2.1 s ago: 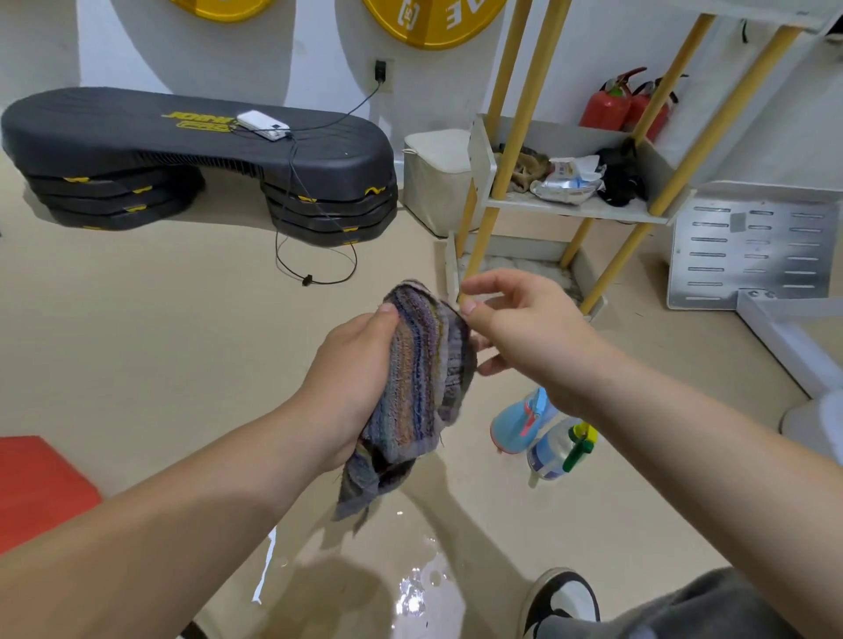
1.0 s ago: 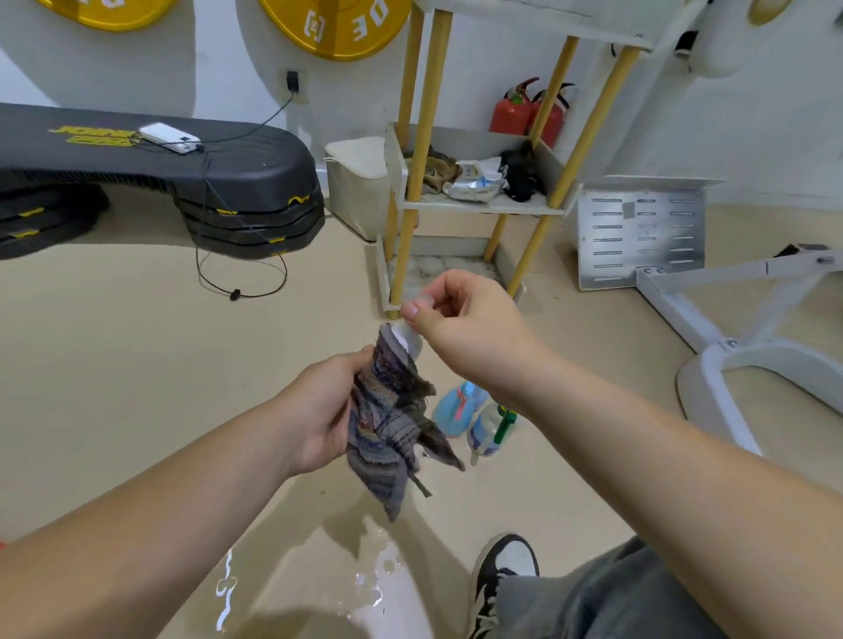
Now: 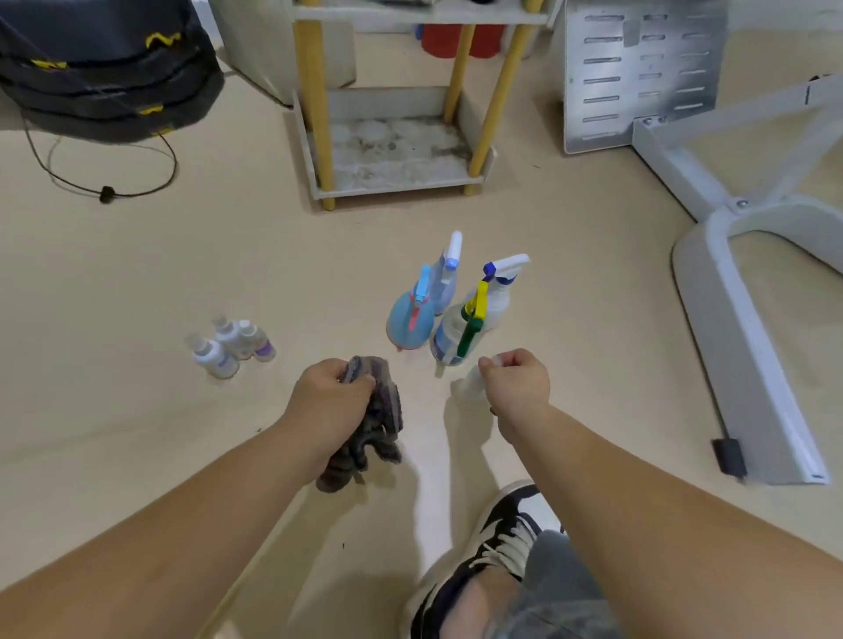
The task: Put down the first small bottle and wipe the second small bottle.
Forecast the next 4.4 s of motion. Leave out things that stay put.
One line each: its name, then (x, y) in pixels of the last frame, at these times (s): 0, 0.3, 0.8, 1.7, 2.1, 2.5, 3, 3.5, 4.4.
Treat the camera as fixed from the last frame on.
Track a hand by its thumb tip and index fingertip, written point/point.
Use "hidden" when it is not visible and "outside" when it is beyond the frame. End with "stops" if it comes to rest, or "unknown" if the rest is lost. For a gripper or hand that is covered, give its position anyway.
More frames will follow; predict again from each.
striped cloth: (367, 422) (351, 450) (327, 453) (176, 404) (207, 381) (160, 399) outside outside outside
small white spray bottle with blue label: (215, 357) (215, 357) (215, 357) (215, 357) (213, 340) (215, 371) (134, 312) (167, 218) (205, 250)
left hand: (364, 375)/(365, 394) (344, 405)/(343, 422) (341, 411)/(339, 395) (174, 336)/(155, 382) (188, 335)/(192, 350) (179, 345)/(163, 357) outside outside outside
right hand: (486, 359)/(492, 367) (484, 365)/(488, 365) (357, 377)/(353, 408) (234, 354)/(230, 362) (253, 365)/(245, 372) (224, 371)/(225, 339) (73, 329)/(63, 297) (18, 230)/(108, 196) (21, 230)/(178, 218)

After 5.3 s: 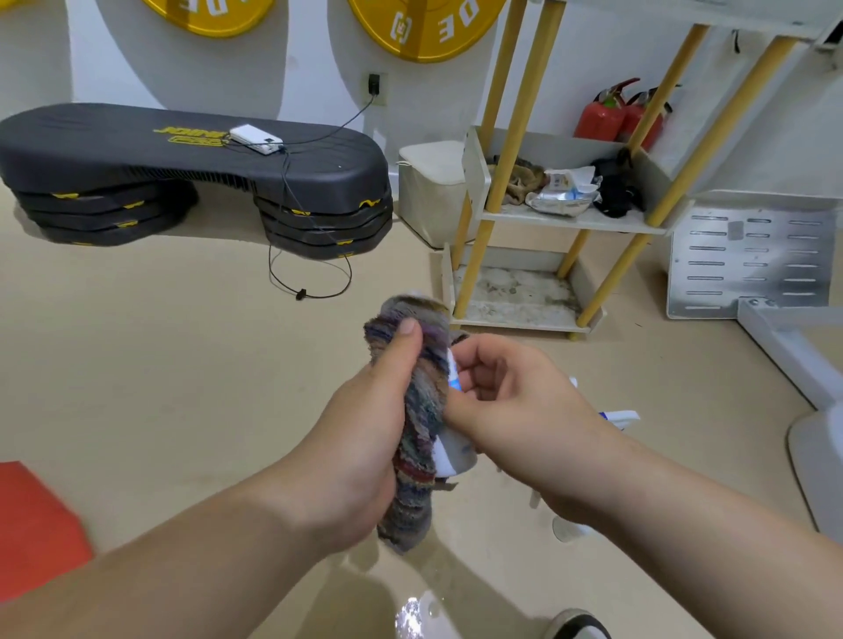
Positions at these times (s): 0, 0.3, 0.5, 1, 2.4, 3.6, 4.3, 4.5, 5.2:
striped cloth: (416, 415) (437, 444) (416, 421) (423, 423) (407, 437) (422, 432) (397, 462) (422, 431) (396, 459)
small white spray bottle with blue label: (452, 415) (458, 437) (449, 440) (453, 364) (449, 343) (463, 376) (440, 371) (462, 369) (441, 364)
left hand: (423, 323)/(457, 356) (454, 328)/(481, 364) (451, 307)/(468, 333) (424, 337)/(456, 357) (395, 313)/(431, 365) (434, 343)/(446, 378) (420, 372)/(433, 397) (431, 342)/(445, 373) (424, 376)/(423, 406)
right hand: (435, 393)/(431, 385) (449, 406)/(442, 386) (444, 398)/(436, 385) (451, 372)/(432, 357) (463, 331)/(458, 347) (478, 320)/(477, 359) (479, 336)/(463, 344) (464, 339)/(468, 366) (482, 326)/(465, 327)

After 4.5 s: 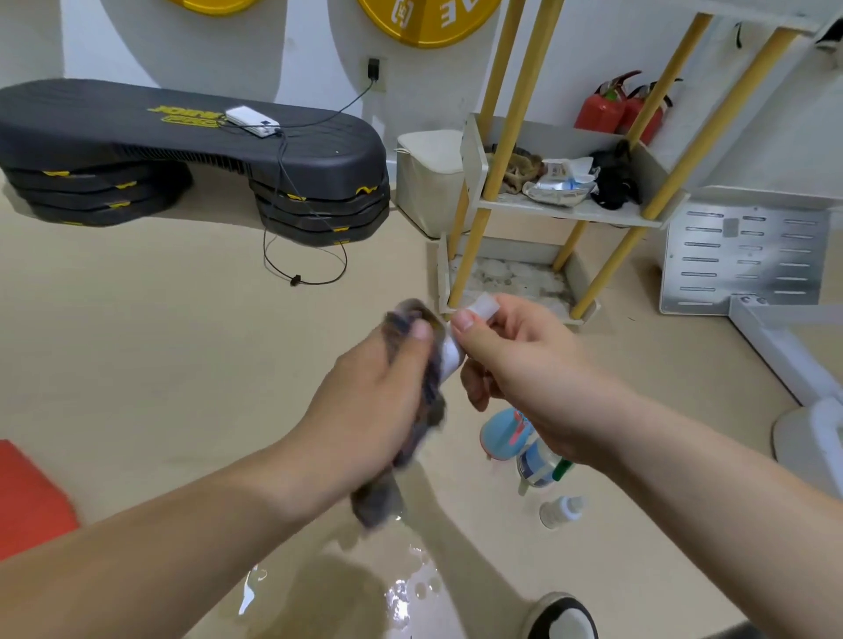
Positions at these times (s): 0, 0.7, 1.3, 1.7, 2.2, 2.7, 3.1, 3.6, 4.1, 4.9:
striped cloth: (411, 408) (384, 437) (423, 335) (377, 420) (442, 343) (404, 402) (400, 403) (405, 398) (438, 339) (431, 342)
small white spray bottle with blue label: (452, 349) (431, 344) (479, 293) (440, 340) (488, 306) (460, 317) (451, 337) (434, 353) (487, 290) (473, 288)
left hand: (422, 321)/(435, 353) (415, 356)/(413, 385) (449, 333)/(452, 318) (396, 327)/(403, 368) (468, 357)/(461, 332) (438, 317)/(461, 372) (438, 302)/(472, 351) (449, 292)/(454, 346) (474, 347)/(465, 343) (456, 320)/(452, 342)
right hand: (455, 319)/(458, 346) (473, 307)/(456, 308) (457, 289)/(478, 326) (484, 300)/(468, 305) (455, 298)/(465, 350) (497, 287)/(488, 290) (490, 274)/(501, 323) (464, 296)/(447, 301) (446, 279)/(464, 325) (449, 297)/(456, 307)

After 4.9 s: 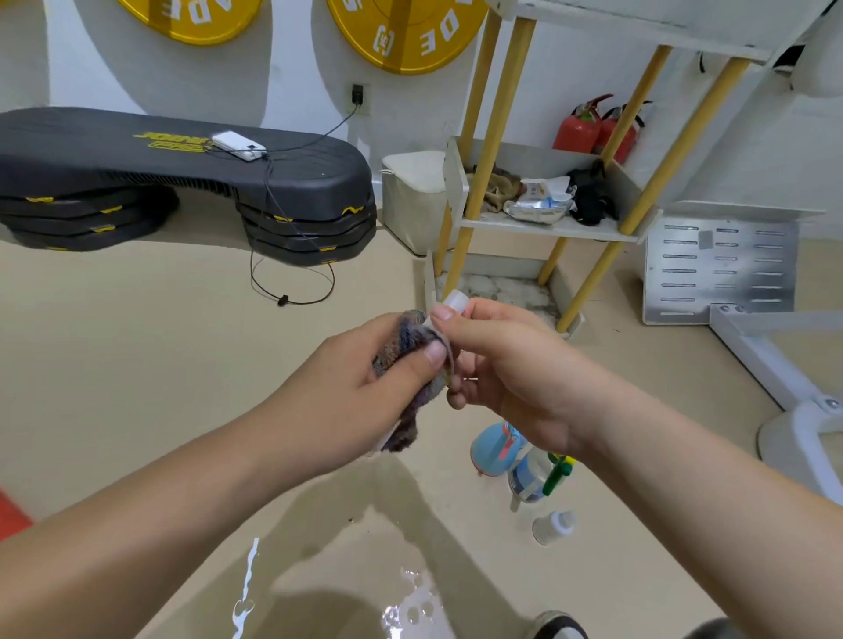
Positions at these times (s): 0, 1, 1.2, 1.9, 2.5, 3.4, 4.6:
striped cloth: (410, 362) (395, 431) (374, 442) (384, 446) (384, 423) (385, 400) (404, 410)
small white spray bottle with blue label: (450, 308) (429, 355) (418, 353) (403, 314) (402, 402) (421, 410) (438, 406)
left hand: (434, 340)/(431, 362) (390, 359)/(412, 394) (368, 336)/(379, 375) (409, 311)/(424, 353) (412, 318)/(425, 335) (400, 311)/(427, 348) (420, 337)/(440, 364)
right hand: (427, 317)/(435, 328) (444, 307)/(470, 331) (444, 311)/(460, 333) (430, 337)/(423, 356) (414, 389)/(389, 353) (400, 402)/(417, 411) (409, 427)/(445, 396)

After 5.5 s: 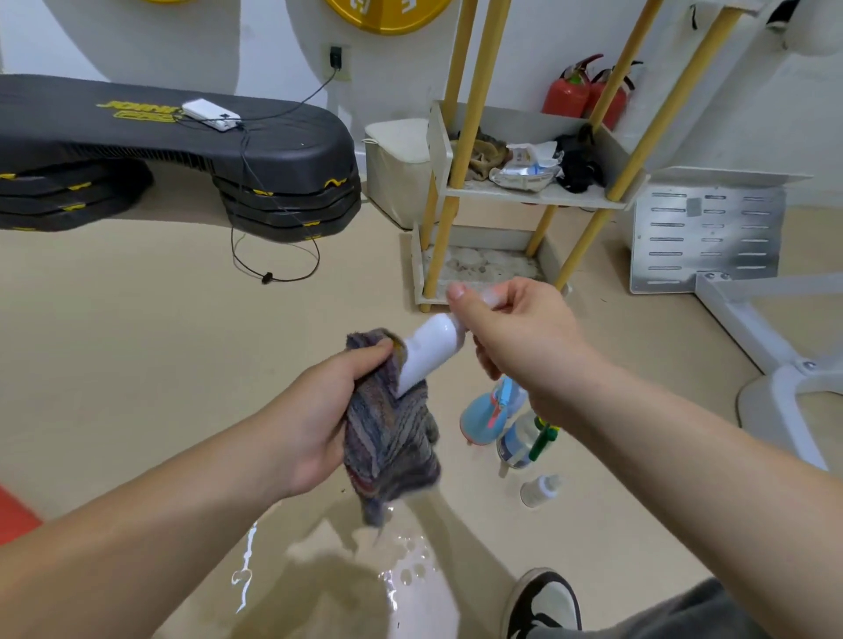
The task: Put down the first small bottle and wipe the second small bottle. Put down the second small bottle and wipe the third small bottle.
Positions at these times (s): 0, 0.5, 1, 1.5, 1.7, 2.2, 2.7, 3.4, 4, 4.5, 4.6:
striped cloth: (389, 428) (381, 427) (434, 496) (403, 523) (413, 510) (411, 514) (365, 493) (334, 441) (362, 414) (383, 391) (388, 415)
small white spray bottle with blue label: (433, 345) (416, 346) (448, 378) (490, 473) (494, 480) (501, 491) hidden hidden (506, 489) stops
small clear bottle with purple label: hidden hidden hidden (360, 412) (360, 412) (360, 412) (360, 412) (358, 409) (406, 400) (462, 379) (469, 389)
left hand: (388, 348)/(413, 371) (392, 324)/(409, 338) (408, 367)/(429, 382) (415, 455)/(412, 478) (424, 463)/(421, 480) (417, 475)/(417, 480) (392, 465)/(374, 462) (337, 425)/(338, 427) (358, 369)/(369, 382) (440, 333)/(425, 338) (449, 324)/(446, 345)
right hand: (452, 285)/(471, 323) (423, 321)/(445, 334) (486, 358)/(480, 403) (512, 454)/(516, 462) (515, 465)/(521, 465) (511, 489)/(520, 500) (410, 445)/(416, 453) (353, 419)/(355, 405) (403, 395)/(413, 402) (448, 358)/(461, 378) (457, 365)/(473, 385)

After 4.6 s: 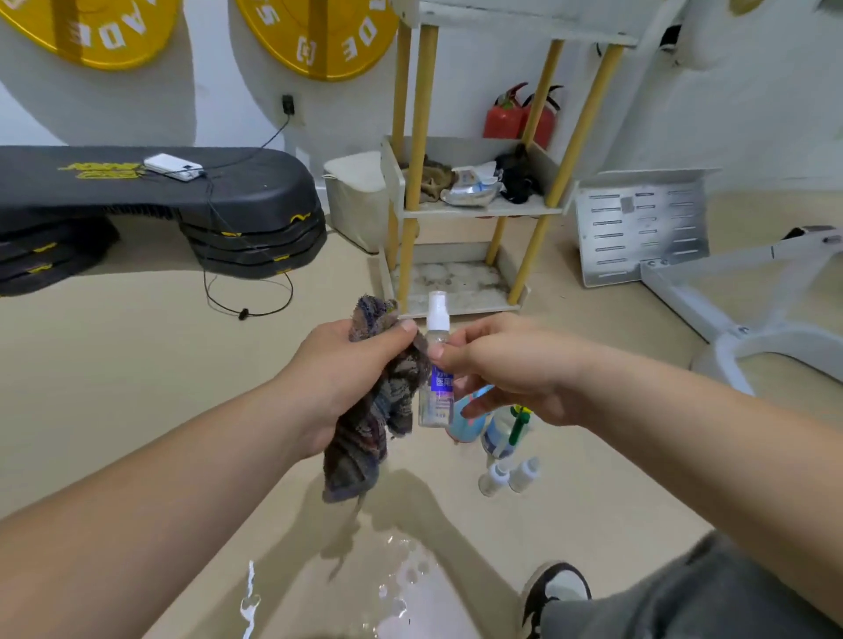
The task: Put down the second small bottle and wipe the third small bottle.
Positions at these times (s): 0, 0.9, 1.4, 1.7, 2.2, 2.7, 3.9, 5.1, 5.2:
striped cloth: (373, 402) (421, 347) (429, 347) (417, 385) (393, 412) (431, 352) (393, 414) (403, 361) (400, 360)
small clear bottle with purple label: (436, 369) (433, 313) (435, 313) (431, 317) (410, 353) hidden (424, 329) (438, 314) (436, 317)
left hand: (413, 319)/(414, 338) (416, 332)/(444, 335) (434, 355)/(456, 331) (410, 320)/(438, 327) (408, 327)/(439, 350) (441, 380)/(436, 313) (399, 320)/(424, 356) (425, 341)/(413, 339) (419, 340)/(404, 346)
right hand: (424, 351)/(439, 366) (422, 331)/(425, 345) (419, 337)/(418, 339) (412, 344)/(401, 352) (431, 311)/(425, 331) (444, 309)/(450, 327) (426, 333)/(417, 339) (413, 308)/(439, 335) (413, 314)/(428, 343)

